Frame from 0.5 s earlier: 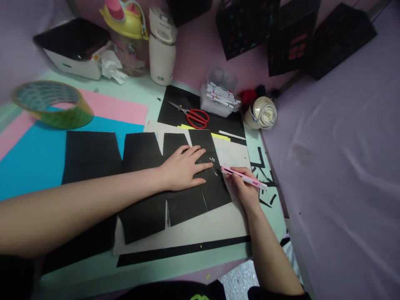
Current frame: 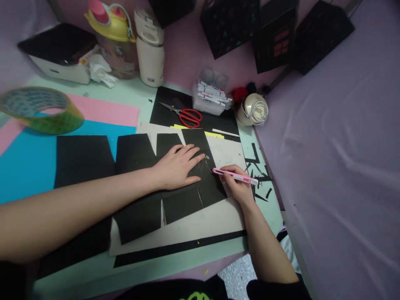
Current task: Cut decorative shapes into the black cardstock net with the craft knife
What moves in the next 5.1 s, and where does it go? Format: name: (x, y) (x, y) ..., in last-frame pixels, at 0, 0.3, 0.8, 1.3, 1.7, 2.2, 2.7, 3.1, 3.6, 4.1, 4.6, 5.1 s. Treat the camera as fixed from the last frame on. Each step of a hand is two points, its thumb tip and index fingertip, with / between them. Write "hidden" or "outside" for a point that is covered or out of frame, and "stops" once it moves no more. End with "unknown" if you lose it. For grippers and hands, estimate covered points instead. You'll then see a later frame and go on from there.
left hand: (200, 178)/(204, 155) (200, 177)/(204, 155) (200, 178)/(204, 155) (200, 178)/(206, 162) (200, 178)/(206, 162) (203, 182)/(212, 160) stops
right hand: (225, 171)/(223, 170) (223, 169)/(220, 166) (227, 168)/(225, 166) (219, 166)/(217, 165) (218, 167)/(215, 166) (218, 167)/(215, 165) (217, 167)/(215, 166) (217, 170)/(214, 170) (217, 170)/(216, 172) (219, 172)/(218, 175) (221, 172)/(220, 175) (218, 172)/(216, 173)

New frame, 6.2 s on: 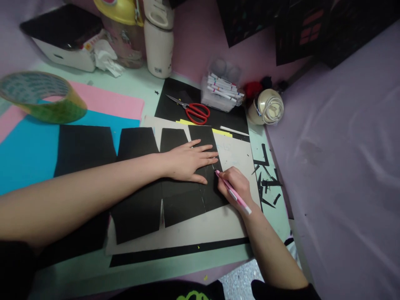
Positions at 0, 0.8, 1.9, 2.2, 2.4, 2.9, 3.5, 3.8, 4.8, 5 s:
pink craft knife: (233, 192) (243, 186) (252, 177) (240, 183) (238, 184) (237, 186) (234, 197) (245, 181) (252, 180) (249, 185)
left hand: (208, 183)/(219, 162) (208, 183)/(218, 161) (207, 183)/(216, 154) (206, 183)/(215, 158) unknown
right hand: (220, 178)/(220, 183) (227, 174)/(225, 172) (241, 164)/(231, 162) (228, 172)/(225, 175) (225, 173)/(223, 175) (224, 176)/(221, 178) (223, 180)/(224, 190) (231, 172)/(231, 175) (232, 174)/(231, 173) (232, 176)/(230, 175)

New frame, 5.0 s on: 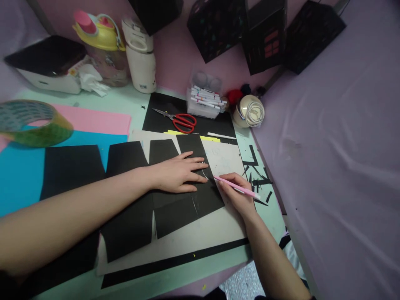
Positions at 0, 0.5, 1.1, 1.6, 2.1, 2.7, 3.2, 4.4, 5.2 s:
right hand: (221, 180)/(220, 179) (221, 181)/(218, 186) stops

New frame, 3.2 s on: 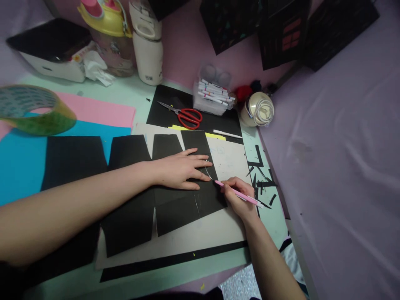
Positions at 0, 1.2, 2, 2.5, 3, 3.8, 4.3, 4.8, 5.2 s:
pink craft knife: (239, 194) (238, 191) (239, 192) (240, 193) (236, 196) (238, 196) (246, 196) (254, 185) (248, 171)
right hand: (225, 187)/(223, 190) (224, 184)/(221, 187) (224, 183)/(221, 188) (224, 185)/(223, 190) (223, 189)/(220, 189) (224, 188)/(220, 188) (231, 185)/(226, 184) (240, 175)/(238, 172) (232, 162)/(233, 160)

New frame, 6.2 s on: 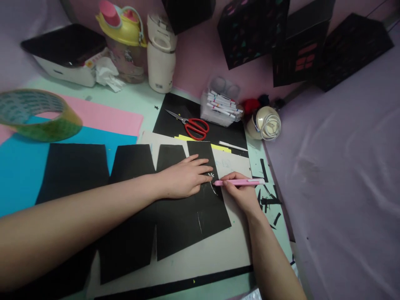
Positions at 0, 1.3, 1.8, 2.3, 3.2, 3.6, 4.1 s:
pink craft knife: (239, 182) (237, 181) (239, 179) (234, 170) (236, 169) (235, 172) (234, 172)
right hand: (223, 180)/(223, 183) (222, 179)/(222, 182) (223, 179)/(224, 182) (220, 173)/(223, 175) (222, 171)/(226, 174) (222, 173)/(226, 176) (221, 174)/(224, 177)

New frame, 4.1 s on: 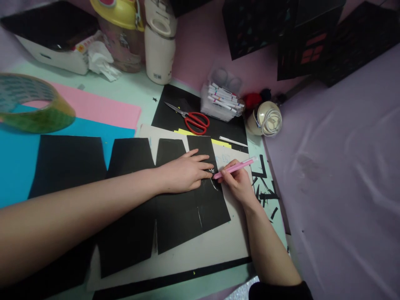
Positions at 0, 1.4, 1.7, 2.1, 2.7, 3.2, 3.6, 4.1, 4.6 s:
pink craft knife: (235, 167) (236, 169) (235, 169) (236, 169) (238, 169) (239, 170) (244, 169) (246, 181) (265, 180)
right hand: (221, 169)/(224, 172) (221, 169)/(226, 173) (220, 170)/(226, 173) (221, 170)/(226, 174) (222, 169)/(226, 173) (223, 168)/(230, 176) (228, 166)/(227, 170) (230, 176)/(228, 176) (249, 167)/(248, 167)

